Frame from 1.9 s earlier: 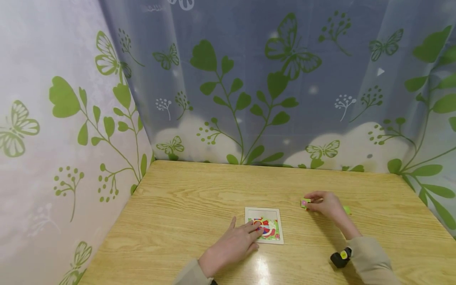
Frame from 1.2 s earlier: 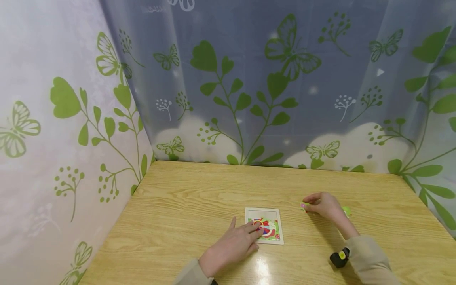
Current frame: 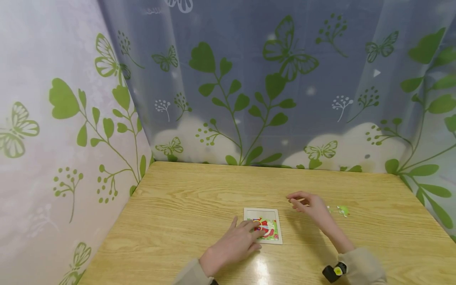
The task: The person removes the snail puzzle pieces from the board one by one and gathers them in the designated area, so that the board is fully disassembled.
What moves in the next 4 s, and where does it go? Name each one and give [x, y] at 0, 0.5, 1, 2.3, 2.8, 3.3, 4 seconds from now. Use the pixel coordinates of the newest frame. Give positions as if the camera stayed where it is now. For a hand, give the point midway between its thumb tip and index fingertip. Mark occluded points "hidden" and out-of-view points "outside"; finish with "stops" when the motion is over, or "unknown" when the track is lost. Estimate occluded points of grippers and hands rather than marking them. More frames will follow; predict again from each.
right hand: [286, 195] [273, 205] [271, 212] [270, 218] [269, 217] [269, 217] [271, 212]

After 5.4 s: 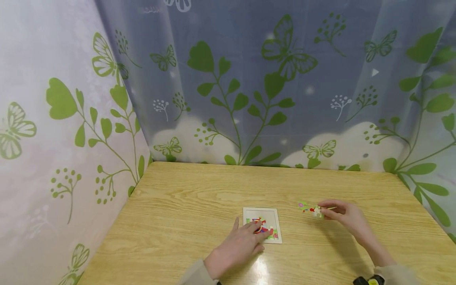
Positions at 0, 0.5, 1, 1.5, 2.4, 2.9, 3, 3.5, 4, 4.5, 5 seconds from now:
white and green puzzle piece with red tab: [316, 211] [341, 214] [348, 225] stops
left hand: [267, 234] [267, 235] [267, 234] [266, 234] [265, 234] [263, 236] [263, 237] [259, 240] stops
right hand: [314, 204] [338, 206] [343, 215] [341, 218] [322, 200] [294, 198] [289, 199] [269, 203] [259, 208] [258, 211] [257, 213]

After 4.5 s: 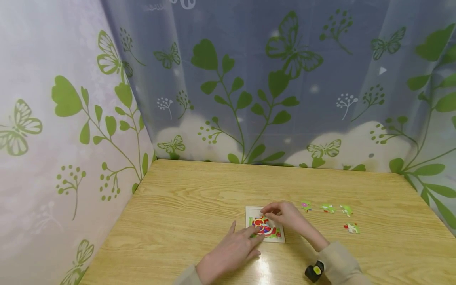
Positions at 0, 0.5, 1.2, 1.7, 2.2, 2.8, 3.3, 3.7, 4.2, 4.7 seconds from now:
red puzzle piece with yellow stripes: [265, 222] [265, 221] [265, 221] [263, 217] [273, 209] [291, 206] [316, 208] [328, 220] [331, 224] [331, 225]
right hand: [261, 210] [260, 212] [260, 214] [261, 209] [271, 200] [288, 196] [312, 198] [322, 210] stops

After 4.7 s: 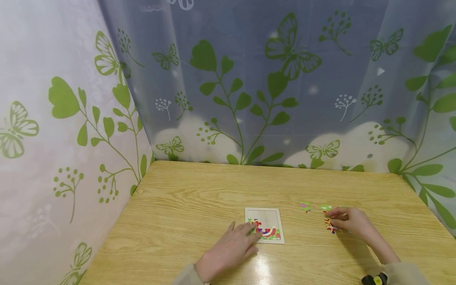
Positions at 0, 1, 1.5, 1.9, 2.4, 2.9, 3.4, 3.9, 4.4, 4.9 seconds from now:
green-edged puzzle piece with red patch: [255, 222] [255, 222] [255, 222] [255, 222] [255, 223] [255, 222] [261, 211] [273, 207] [294, 206] [307, 216]
right hand: [323, 214] [291, 197] [264, 204] [256, 210] [254, 213] [254, 216] [260, 204] [271, 201] [290, 199] [302, 208]

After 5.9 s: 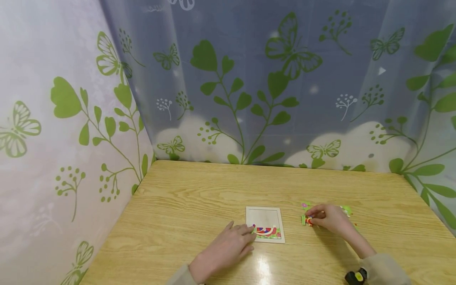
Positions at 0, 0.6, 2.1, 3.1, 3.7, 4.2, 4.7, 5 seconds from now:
red, white and green corner puzzle piece: [276, 233] [276, 233] [276, 232] [275, 228] [291, 220] [315, 224] [340, 229] [354, 240]
left hand: [253, 237] [254, 236] [264, 237] stops
right hand: [304, 214] [300, 206] [272, 219] [273, 220] [285, 212] [310, 213] [335, 219] [348, 230]

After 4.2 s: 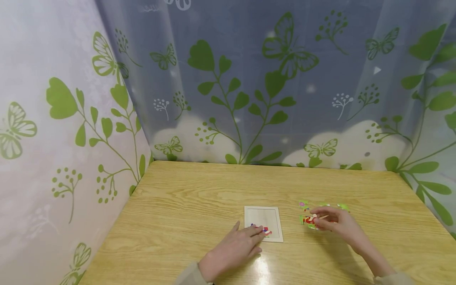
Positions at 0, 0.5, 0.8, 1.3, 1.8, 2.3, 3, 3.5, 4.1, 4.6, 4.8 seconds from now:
red, white and green corner puzzle piece: [313, 222] [337, 227] [351, 238] [358, 245] stops
right hand: [307, 212] [332, 217] [345, 228] [349, 235] [347, 227] [319, 206] [282, 207] [265, 216] [258, 222] stops

